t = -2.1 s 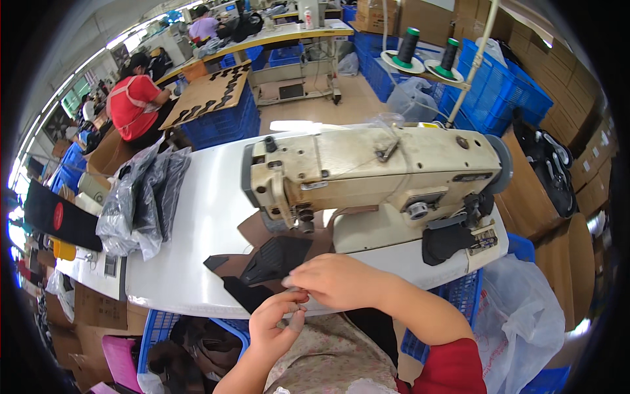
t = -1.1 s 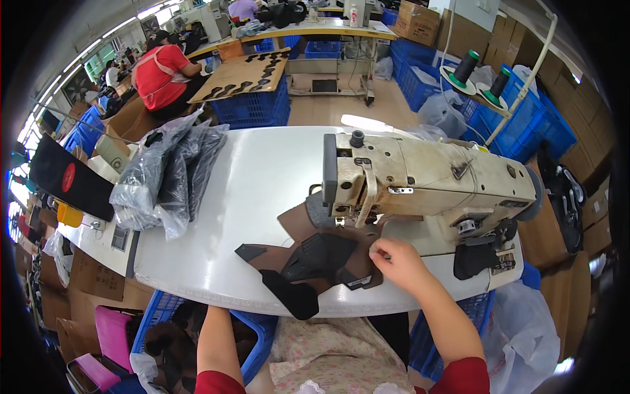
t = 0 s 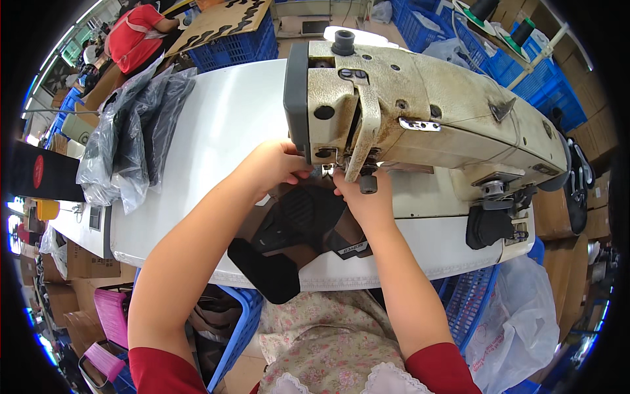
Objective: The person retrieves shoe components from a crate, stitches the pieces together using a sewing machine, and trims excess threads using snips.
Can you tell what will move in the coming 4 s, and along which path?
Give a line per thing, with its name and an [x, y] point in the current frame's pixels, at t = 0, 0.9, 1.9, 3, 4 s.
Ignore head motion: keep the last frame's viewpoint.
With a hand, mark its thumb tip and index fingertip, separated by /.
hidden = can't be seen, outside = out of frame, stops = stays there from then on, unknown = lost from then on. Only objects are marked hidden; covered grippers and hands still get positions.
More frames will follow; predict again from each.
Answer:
left hand: [312, 165]/[313, 163] [321, 168]/[324, 164] [296, 229]/[292, 225] [315, 176]/[313, 165] [316, 194]/[309, 192]
right hand: [337, 173]/[342, 174] [335, 170]/[339, 167] [323, 242]/[316, 225] [329, 167]/[335, 163] [333, 193]/[335, 190]

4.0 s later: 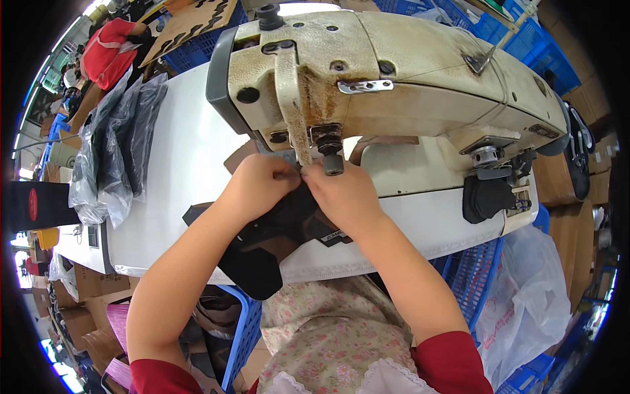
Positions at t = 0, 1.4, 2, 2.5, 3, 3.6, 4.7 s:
left hand: [293, 181]/[286, 180] [286, 154]/[283, 151] [290, 153]/[287, 149] [294, 158]/[294, 144] [291, 159]/[291, 143] [253, 122]/[256, 124] [276, 143]/[277, 126]
right hand: [310, 178]/[312, 175] [310, 165]/[317, 168] [313, 164]/[316, 168] [316, 169]/[317, 169] [311, 175]/[315, 166] [308, 177]/[315, 170] [307, 191]/[308, 168]

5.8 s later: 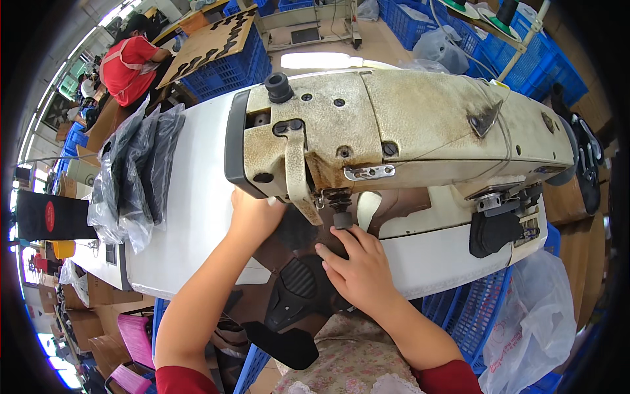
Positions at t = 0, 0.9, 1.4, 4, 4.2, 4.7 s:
brown and black shoe upper: [298, 261] [302, 258] [299, 257] [297, 242] [299, 242] [310, 246]
left hand: [282, 198]/[275, 183] [293, 196]/[291, 176] [295, 190]/[296, 170] [308, 178]/[307, 147] [307, 175]/[305, 146] [288, 183]/[289, 164]
right hand: [330, 265]/[323, 248] [331, 257]/[326, 239] [328, 254]/[322, 235] [327, 237]/[326, 216] [324, 236]/[325, 216] [332, 239]/[333, 219]

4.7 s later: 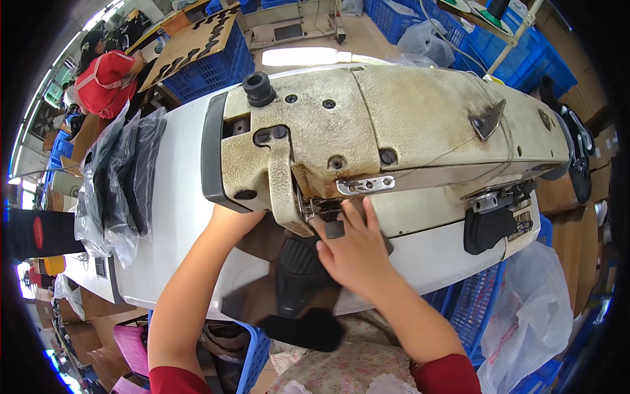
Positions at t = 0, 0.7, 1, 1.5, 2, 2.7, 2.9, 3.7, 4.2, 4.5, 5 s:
brown and black shoe upper: [300, 251] [325, 252] [324, 251] [317, 253] [311, 247] [310, 239] [309, 240] [329, 227] [331, 225] [327, 231] [323, 226]
left hand: [274, 186]/[274, 167] [274, 219]/[265, 216] [269, 216]/[264, 211] [286, 215]/[271, 209] [279, 217]/[274, 197] [275, 192]/[275, 177] [274, 194]/[274, 178] [277, 193]/[270, 184] [278, 194]/[270, 189] [278, 201]/[273, 192] [271, 252]/[256, 244]
right hand: [322, 243]/[322, 223] [343, 229]/[331, 215] [341, 225]/[330, 212] [325, 259]/[328, 241] [323, 262]/[315, 233] [317, 247]/[311, 218] [317, 242]/[322, 223] [564, 171]/[549, 158] [572, 128]/[573, 127] [322, 311]/[317, 277] [355, 269]/[345, 238]

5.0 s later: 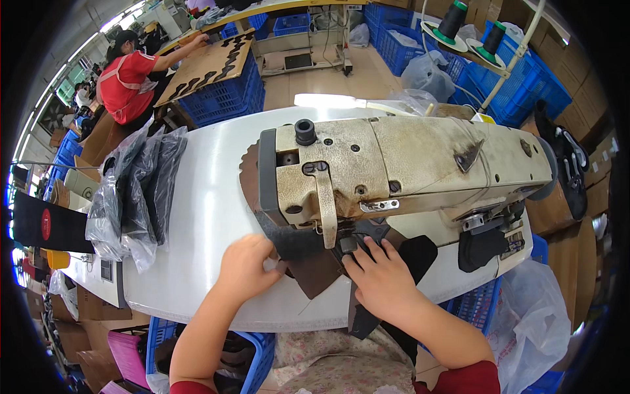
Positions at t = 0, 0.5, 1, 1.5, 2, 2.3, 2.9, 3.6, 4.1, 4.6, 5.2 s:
brown and black shoe upper: [333, 246] [327, 246] [331, 247] [332, 243] [329, 244] [328, 242] [330, 245] [330, 243] [328, 240] [325, 238] [304, 237]
left hand: [284, 268]/[271, 261] [285, 258]/[303, 237] [286, 257]/[301, 238] [282, 253]/[304, 237] [284, 250]/[303, 233] [285, 246]/[305, 228] [284, 246]/[304, 233] [285, 246]/[300, 231] [296, 228]/[296, 210] [296, 215]/[291, 192] [290, 249]/[295, 236]
right hand: [360, 285]/[351, 257] [330, 289]/[321, 267] [314, 290]/[301, 270] [326, 287]/[311, 270] [337, 289]/[316, 273] [333, 284]/[316, 269] [332, 286]/[315, 267] [329, 283]/[312, 268] [325, 276]/[308, 257] [319, 266]/[310, 249] [342, 267]/[330, 256]

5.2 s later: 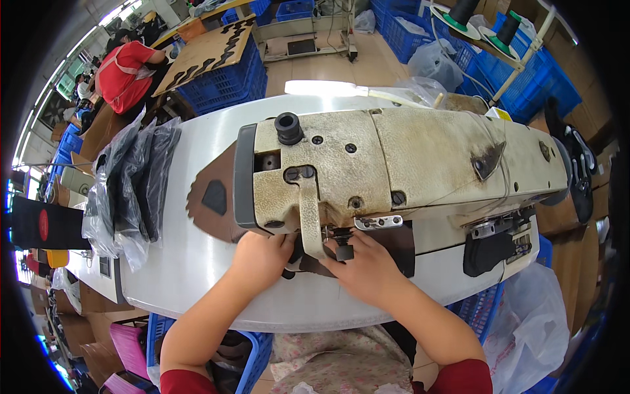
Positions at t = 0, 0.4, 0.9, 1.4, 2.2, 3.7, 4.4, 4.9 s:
brown and black shoe upper: [300, 234] [266, 237] [261, 235] [256, 238] [249, 238] [240, 228] [229, 228] [227, 229]
left hand: [285, 247]/[291, 233] [293, 262]/[295, 240] [295, 258]/[306, 244] [302, 259]/[307, 242] [303, 262]/[309, 249] [299, 253]/[306, 242] [289, 259]/[301, 250] [290, 256]/[303, 244]
right hand: [340, 268]/[327, 256] [332, 272]/[329, 257] [334, 263]/[331, 255] [338, 256]/[332, 248] [338, 260]/[335, 253] [340, 242]/[337, 238] [340, 245]/[339, 242] [342, 242]/[340, 236]

